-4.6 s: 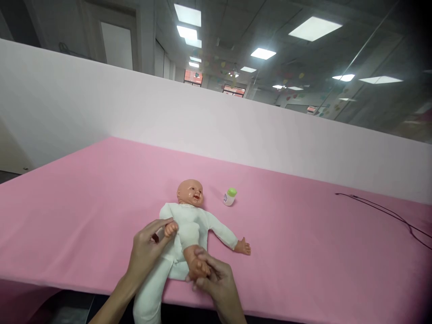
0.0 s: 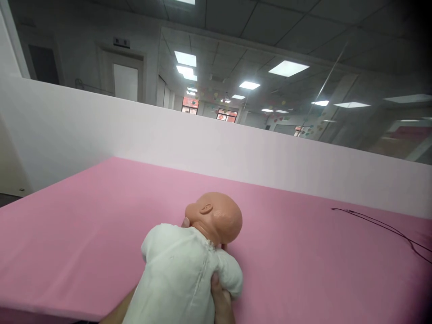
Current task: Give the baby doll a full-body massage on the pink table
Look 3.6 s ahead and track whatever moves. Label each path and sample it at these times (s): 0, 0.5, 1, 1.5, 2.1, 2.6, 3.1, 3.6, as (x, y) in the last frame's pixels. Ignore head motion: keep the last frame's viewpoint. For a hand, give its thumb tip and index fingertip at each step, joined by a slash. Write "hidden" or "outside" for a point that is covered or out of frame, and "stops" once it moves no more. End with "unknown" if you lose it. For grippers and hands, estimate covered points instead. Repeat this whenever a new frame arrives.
baby doll in white outfit: (182, 274) (188, 263) (184, 245) (187, 245) (187, 237) stops

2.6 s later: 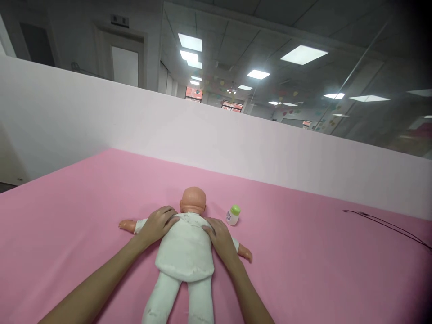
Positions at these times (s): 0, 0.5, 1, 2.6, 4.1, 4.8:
left hand: (177, 217)/(177, 221) (170, 218)/(175, 219) (180, 228)/(183, 220) (211, 208)/(224, 207) (176, 250)/(178, 261) (163, 269)/(172, 278)
right hand: (206, 225)/(202, 222) (207, 225)/(204, 219) (202, 228)/(201, 218) (203, 223)/(206, 199) (196, 253)/(190, 255) (197, 271)/(187, 282)

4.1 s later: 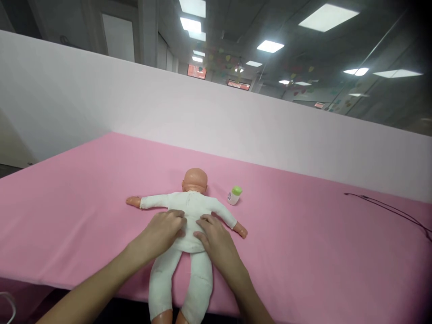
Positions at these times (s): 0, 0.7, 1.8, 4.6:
left hand: (180, 223)/(182, 232) (169, 238)/(177, 245) (178, 202)/(180, 204) (171, 285)/(176, 278)
right hand: (198, 226)/(193, 227) (199, 241)/(190, 249) (204, 209)/(199, 205) (199, 252)/(196, 243)

